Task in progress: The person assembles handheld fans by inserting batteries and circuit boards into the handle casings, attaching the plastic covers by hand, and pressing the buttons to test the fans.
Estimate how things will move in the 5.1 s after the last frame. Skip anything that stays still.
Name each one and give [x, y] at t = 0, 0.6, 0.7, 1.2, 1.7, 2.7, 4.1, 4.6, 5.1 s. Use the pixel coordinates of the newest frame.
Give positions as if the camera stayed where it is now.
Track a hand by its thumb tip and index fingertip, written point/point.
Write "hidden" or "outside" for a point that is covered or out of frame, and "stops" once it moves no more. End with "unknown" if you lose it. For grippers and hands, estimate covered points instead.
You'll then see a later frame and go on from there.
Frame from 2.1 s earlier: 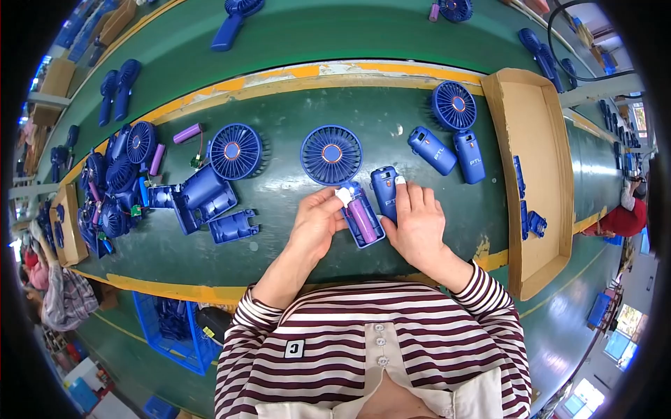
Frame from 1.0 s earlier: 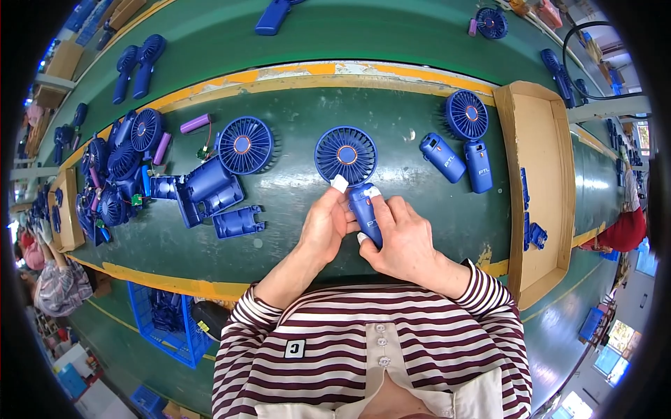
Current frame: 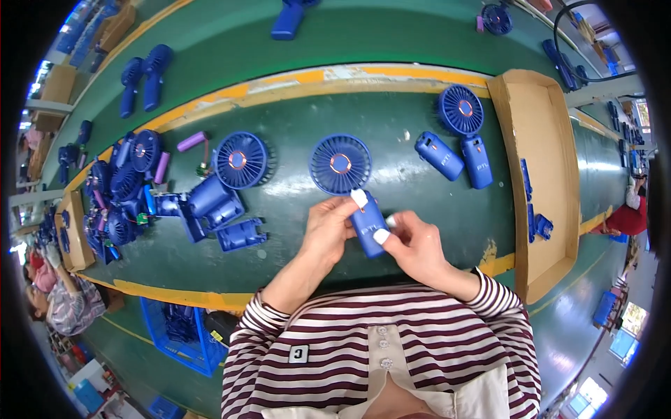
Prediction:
blue handheld fan with purple battery: [351, 191] [359, 191] [364, 189] [371, 193] [375, 195] [364, 131] [302, 231] [356, 198] [381, 207]
blue PTL handle cover: [369, 224] [383, 227] [393, 223] [409, 229] [434, 236] [472, 140] [321, 264] [386, 247] [432, 264]
blue fan head with wired purple battery: [496, 19] [496, 19] [496, 19] [496, 19] [496, 19] [529, 41] [201, 199] stops
left hand: [358, 197]/[365, 198] [358, 197]/[367, 202] [360, 197]/[366, 198] [360, 202]/[367, 202] [362, 208]/[366, 195] [351, 154]/[347, 148] [323, 208]/[338, 204] [355, 201]/[361, 185] [374, 215]/[373, 189]
right hand: [382, 237]/[393, 224] [374, 222]/[367, 231] [371, 222]/[365, 230] [372, 230]/[367, 238] [357, 236]/[359, 222] [535, 49]/[559, 55] [219, 173]/[237, 126] [363, 226]/[362, 212] [374, 230]/[372, 220]

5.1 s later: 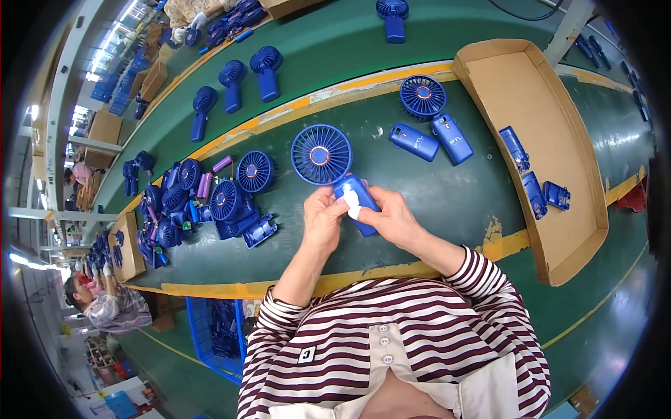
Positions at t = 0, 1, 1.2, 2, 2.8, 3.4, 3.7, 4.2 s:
blue handheld fan with purple battery: [334, 177] [358, 19] [354, 20] [381, 19] stops
blue PTL handle cover: [360, 205] hidden hidden [389, 25] stops
blue handheld fan with blue battery: [433, 113] [433, 113] [433, 113] [432, 115] [341, 190] [345, 191] [348, 192] [351, 192]
blue PTL handle cover: [452, 138] [452, 138] [450, 138] [445, 135] [379, 199] [419, 189] stops
left hand: [351, 196]/[351, 177] [342, 209]/[349, 195] [341, 210]/[348, 195] [358, 207]/[367, 196] [338, 193]/[355, 191] [348, 206]/[356, 200] [358, 220]/[360, 204] [361, 221]/[362, 208]
right hand: [357, 211]/[359, 205] [381, 26]/[378, 18] [370, 37]/[377, 25] [433, 146]/[457, 119] [378, 207]/[387, 174] [366, 207]/[361, 199] [368, 208]/[365, 202] [370, 208]/[366, 201]

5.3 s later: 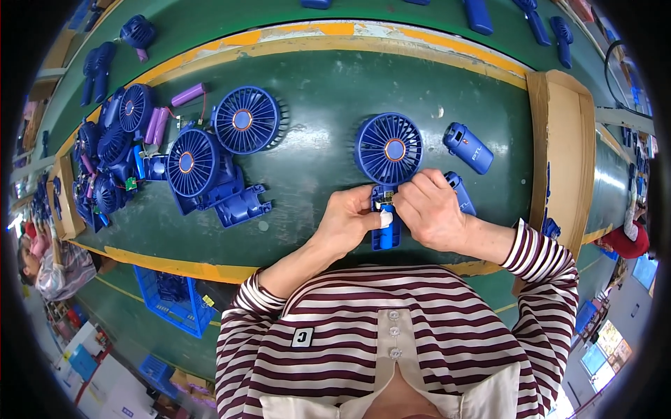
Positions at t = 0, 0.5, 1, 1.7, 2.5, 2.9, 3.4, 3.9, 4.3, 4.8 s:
blue handheld fan with blue battery: [387, 180] [385, 180] [390, 181] [381, 173] [393, 185] [394, 192] [385, 167] stops
blue PTL handle cover: [459, 195] [459, 195] [459, 195] [459, 195] [459, 195] [459, 195] [452, 199] [457, 206] [404, 212] [398, 203]
left hand: [387, 219]/[394, 201] [377, 196]/[385, 189] [384, 193]/[386, 187] [376, 189]/[379, 179] [381, 198]/[386, 189] [382, 204]/[384, 198] [382, 180]/[387, 173] [386, 181]/[393, 178] [374, 166]/[393, 173] [370, 161]/[393, 171]
right hand: [406, 217]/[403, 202] [402, 209]/[398, 199] [402, 204]/[403, 197] [417, 213]/[422, 176] [410, 235]/[402, 219] [404, 240]/[387, 225] [451, 226]/[475, 195] [452, 223]/[474, 190] [408, 236]/[423, 190] [397, 225]/[413, 186]

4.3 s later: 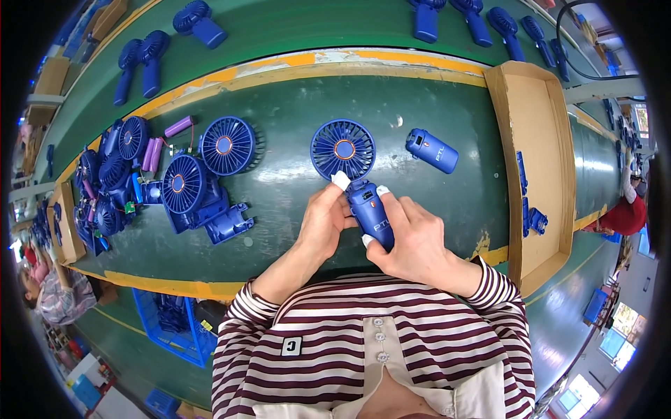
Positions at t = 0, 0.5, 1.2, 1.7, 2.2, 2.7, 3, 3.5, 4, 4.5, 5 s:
blue handheld fan with blue battery: [351, 178] [346, 173] [352, 175] [359, 175] [364, 176] [368, 173] [369, 169] outside outside stops
blue PTL handle cover: [371, 215] [365, 207] [371, 210] [374, 212] [377, 214] [380, 210] [380, 206] [430, 13] outside stops
blue fan head with wired purple battery: [183, 183] [183, 183] [183, 183] [183, 183] [183, 183] [183, 183] [183, 183] [183, 183] [183, 183] [183, 183] [175, 163]
blue fan head with wired purple battery: [228, 146] [228, 146] [228, 146] [228, 146] [228, 146] [228, 146] [228, 146] [228, 146] [228, 146] [246, 164] [370, 197]
left hand: [340, 176]/[361, 183] [335, 172]/[361, 181] [357, 185]/[364, 186] [356, 182]/[366, 185] [361, 188]/[370, 183] [368, 198]/[371, 179] [369, 194]/[370, 169] [351, 186]/[353, 168] [368, 185]/[367, 175] [262, 206]/[240, 178] [194, 168]/[180, 146]
right hand: [380, 238]/[387, 192] [370, 230]/[379, 191] [369, 235]/[387, 195] [362, 219]/[358, 222] [357, 221]/[357, 220] [363, 222]/[356, 213] [363, 214]/[357, 205] [410, 35]/[423, 25] [367, 10]/outside [253, 174]/[245, 115] [378, 206]/[371, 147]

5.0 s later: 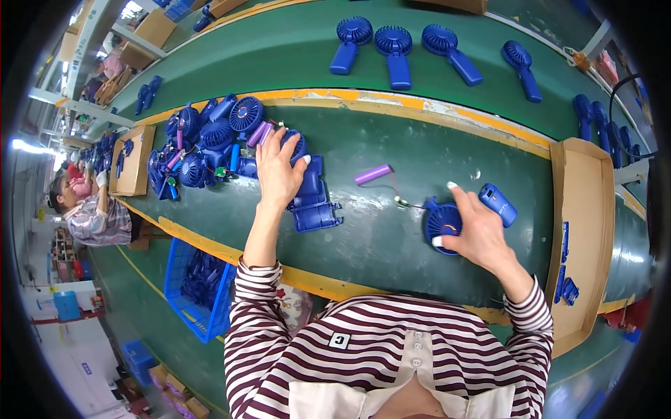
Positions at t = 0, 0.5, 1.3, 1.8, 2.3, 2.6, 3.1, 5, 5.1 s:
blue fan head with wired purple battery: [447, 227] [467, 236] [470, 194] [451, 186] [432, 162] [437, 152] [479, 139] [447, 175] [447, 175]
open blue handle casing: [317, 217] [326, 218] [416, 238] [417, 231] [407, 215] [420, 212] [451, 211] [432, 234] [432, 235]
left hand: [304, 158]/[299, 135] [320, 224]/[326, 201] [419, 232]/[428, 218] [433, 223]/[437, 213] [425, 192]/[423, 196] [428, 180]/[431, 188] [462, 180]/[466, 186] [433, 208]/[441, 206] [431, 206]/[439, 206]
right hand: [449, 238]/[457, 188] [482, 258]/[469, 227] [473, 172]/[468, 161] [452, 162]/[449, 154] [454, 199]/[461, 181] [445, 224]/[449, 218] [469, 246]/[443, 215] [447, 237]/[448, 227] [447, 236]/[449, 226]

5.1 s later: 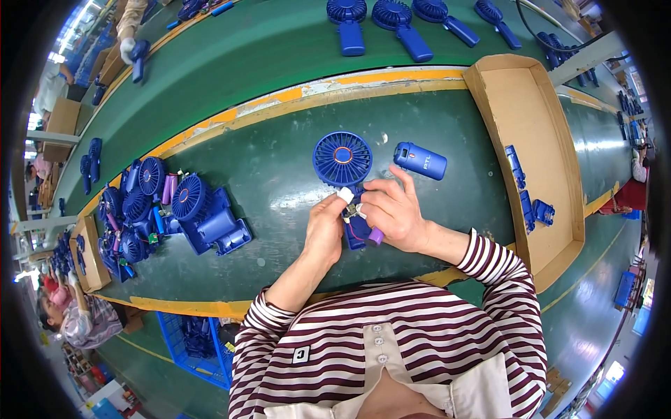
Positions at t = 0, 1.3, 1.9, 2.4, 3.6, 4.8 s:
blue fan head with wired purple battery: [342, 159] [339, 161] [343, 161] [346, 163] [331, 157] [318, 164]
open blue handle casing: [356, 222] [357, 222] [360, 227] [364, 228] [336, 229] [335, 224]
left hand: [343, 194]/[352, 190] [330, 185]/[356, 181] [335, 195]/[351, 192] [358, 208]/[364, 198] [331, 202]/[332, 193] [328, 206]/[331, 198]
right hand: [371, 218]/[366, 208] [378, 195]/[370, 188] [379, 207]/[372, 202] [376, 216]/[374, 208] [349, 211]/[349, 203] [370, 233]/[361, 200]

